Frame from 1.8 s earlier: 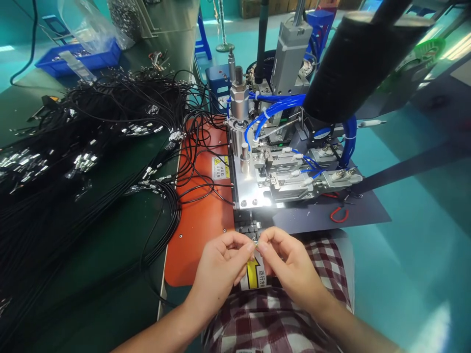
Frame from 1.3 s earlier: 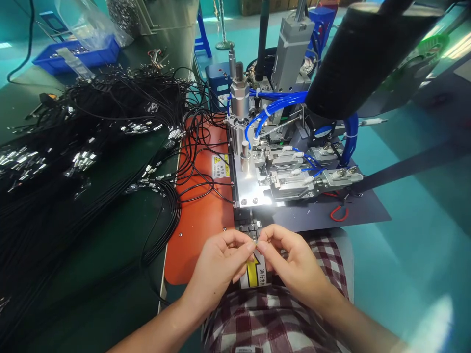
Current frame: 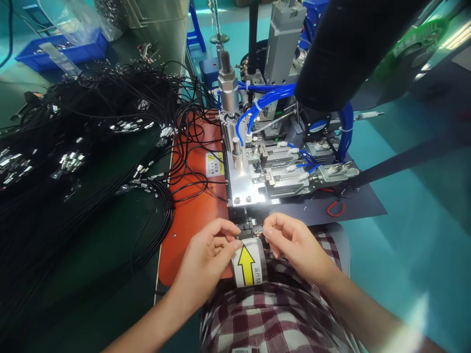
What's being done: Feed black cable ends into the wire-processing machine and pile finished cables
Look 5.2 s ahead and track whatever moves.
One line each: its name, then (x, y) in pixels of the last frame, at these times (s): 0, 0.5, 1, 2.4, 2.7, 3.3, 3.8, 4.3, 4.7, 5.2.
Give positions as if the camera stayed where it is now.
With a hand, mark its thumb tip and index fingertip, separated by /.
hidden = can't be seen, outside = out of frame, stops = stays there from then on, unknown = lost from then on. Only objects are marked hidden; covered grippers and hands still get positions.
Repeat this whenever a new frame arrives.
black cable with stripped end: (247, 236) (250, 221) stops
left hand: (240, 239)/(242, 237) (234, 233)/(248, 222) (234, 232)/(247, 221) stops
right hand: (260, 224)/(269, 234) (256, 216)/(261, 227) stops

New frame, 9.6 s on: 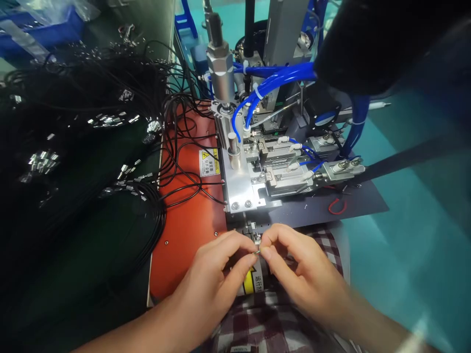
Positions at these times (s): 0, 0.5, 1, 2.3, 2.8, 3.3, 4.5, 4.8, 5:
black cable with stripped end: (258, 251) (257, 252) (257, 253) (258, 254) (255, 253) (254, 252) (258, 250) (260, 247) (253, 232)
left hand: (254, 257)/(259, 258) (258, 252)/(255, 259) (257, 253)/(255, 262) (260, 256)/(256, 264) (256, 249)/(252, 258) (256, 249)/(252, 261) (256, 253)/(257, 260) (253, 250)/(258, 246) (239, 236)/(252, 234)
right hand: (267, 251)/(268, 262) (258, 258)/(263, 269) (262, 253)/(264, 259) (264, 254)/(266, 268) (258, 253)/(263, 258) (256, 251)/(261, 258) (258, 247)/(265, 261) (265, 240)/(271, 249) (264, 225)/(269, 234)

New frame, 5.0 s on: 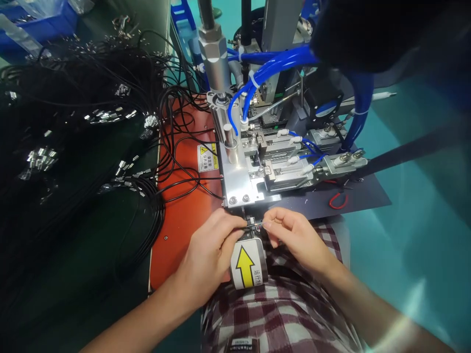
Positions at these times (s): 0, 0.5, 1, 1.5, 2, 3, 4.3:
right hand: (261, 220)/(266, 228) (256, 217)/(260, 225) (255, 217)/(261, 224) (260, 219)/(261, 227) (259, 219)/(262, 228) (259, 217)/(260, 226) (257, 214)/(258, 222)

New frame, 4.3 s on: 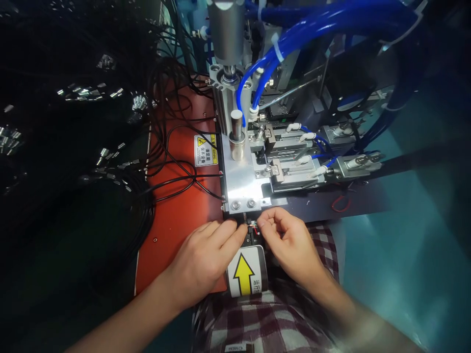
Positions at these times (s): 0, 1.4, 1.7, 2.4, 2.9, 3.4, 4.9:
black cable with stripped end: (250, 225) (250, 224) (250, 225) (253, 224) (252, 225) (252, 225) (197, 239)
left hand: (236, 242)/(247, 228) (236, 242)/(246, 228) (229, 242)/(244, 228) (236, 245)/(251, 228) (235, 242)/(249, 227) (238, 242)/(251, 228) (191, 273)/(180, 240)
right hand: (259, 218)/(260, 226) (258, 223)/(261, 234) (259, 219)/(261, 231) (257, 217)/(261, 231) (257, 216)/(259, 230) (257, 216)/(258, 232) (289, 222)/(278, 229)

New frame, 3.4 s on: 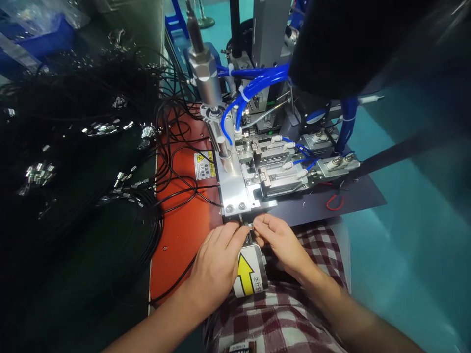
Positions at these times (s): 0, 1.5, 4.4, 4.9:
black cable with stripped end: (249, 227) (202, 243) (107, 292) hidden
left hand: (237, 242)/(249, 229) (199, 275)/(187, 244) (99, 301)/(103, 302) (86, 314)/(67, 324)
right hand: (251, 217)/(255, 232) (283, 221)/(275, 230) unknown

